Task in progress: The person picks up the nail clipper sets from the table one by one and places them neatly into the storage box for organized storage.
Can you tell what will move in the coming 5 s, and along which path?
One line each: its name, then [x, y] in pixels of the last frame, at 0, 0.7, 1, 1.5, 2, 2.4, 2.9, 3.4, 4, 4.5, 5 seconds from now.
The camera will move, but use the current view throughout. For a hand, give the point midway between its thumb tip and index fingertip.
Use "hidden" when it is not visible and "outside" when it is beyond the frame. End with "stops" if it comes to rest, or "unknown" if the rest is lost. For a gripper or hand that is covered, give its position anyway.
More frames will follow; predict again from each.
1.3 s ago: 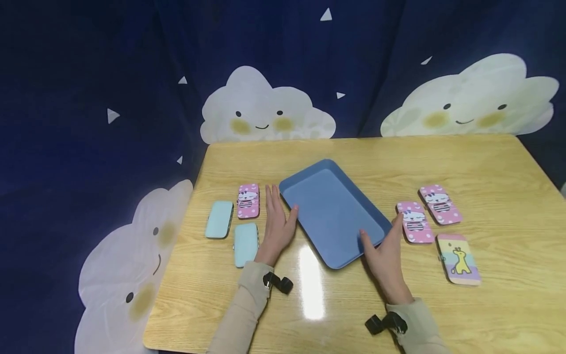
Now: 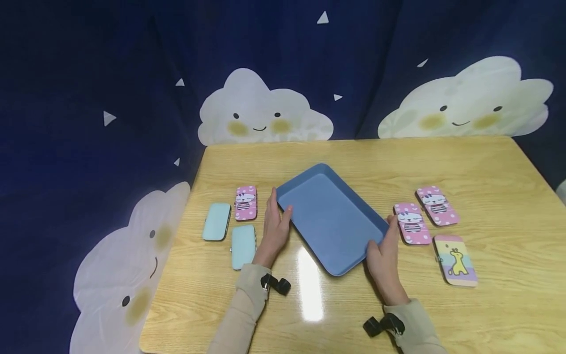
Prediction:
left hand: [284, 196] [282, 203] [282, 210] [281, 218] [284, 225] [284, 226] [282, 234] [279, 238] [279, 230] [278, 226] [277, 223]
right hand: [387, 227] [388, 218] [390, 214] [390, 206] [385, 194] [384, 189] [384, 187] [381, 186] [381, 191] [378, 195] [379, 196]

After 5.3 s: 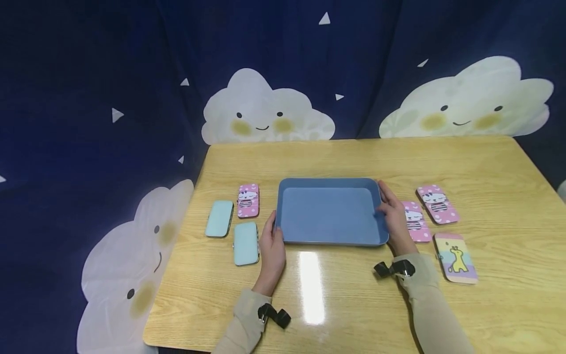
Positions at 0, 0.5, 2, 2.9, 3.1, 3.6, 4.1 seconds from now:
light blue nail clipper case: [246, 243] [246, 243] [248, 241] [251, 241] [251, 241] [253, 240] [257, 232]
left hand: [278, 218] [271, 219] [259, 231] [263, 232] [264, 232] [264, 230] [268, 225]

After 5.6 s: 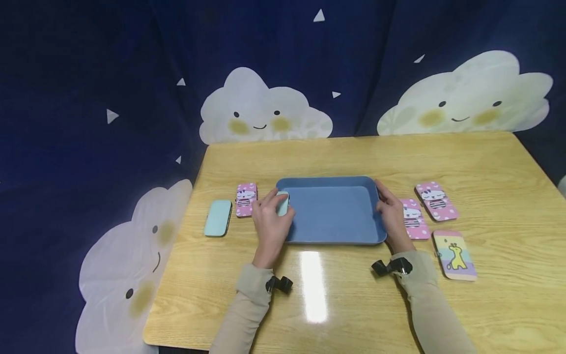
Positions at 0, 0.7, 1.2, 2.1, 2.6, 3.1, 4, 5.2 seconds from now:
light blue nail clipper case: [279, 208] [295, 205] [309, 203] [333, 202] [347, 203] [354, 205] [353, 205] hidden
left hand: [292, 203] [308, 199] [322, 194] [345, 192] [359, 191] [363, 191] [361, 197] [362, 197]

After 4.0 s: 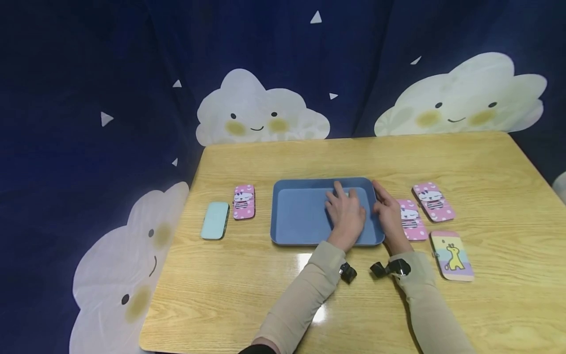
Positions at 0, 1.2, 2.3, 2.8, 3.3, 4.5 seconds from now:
left hand: [358, 199] [360, 198] [359, 206] [353, 206] [342, 206] [314, 204]

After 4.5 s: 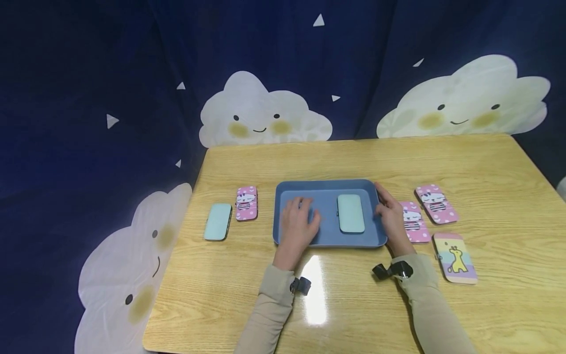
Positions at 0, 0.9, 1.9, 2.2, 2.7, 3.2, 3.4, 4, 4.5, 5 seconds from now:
left hand: [317, 205] [297, 203] [277, 200] [272, 201] [265, 202] stops

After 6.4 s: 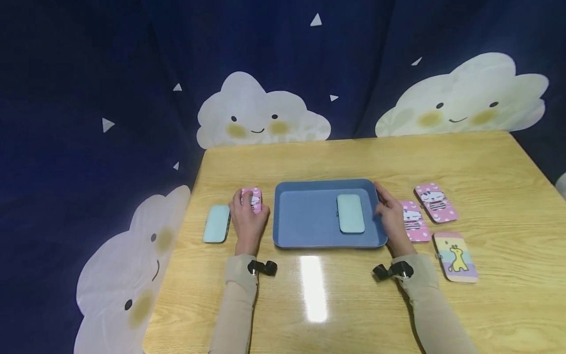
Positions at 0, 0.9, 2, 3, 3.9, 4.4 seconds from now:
pink cartoon nail clipper case: [252, 203] [250, 203] [253, 203] [264, 202] [276, 202] [283, 202]
left hand: [260, 201] [258, 200] [261, 200] [273, 199] [284, 200] [292, 201]

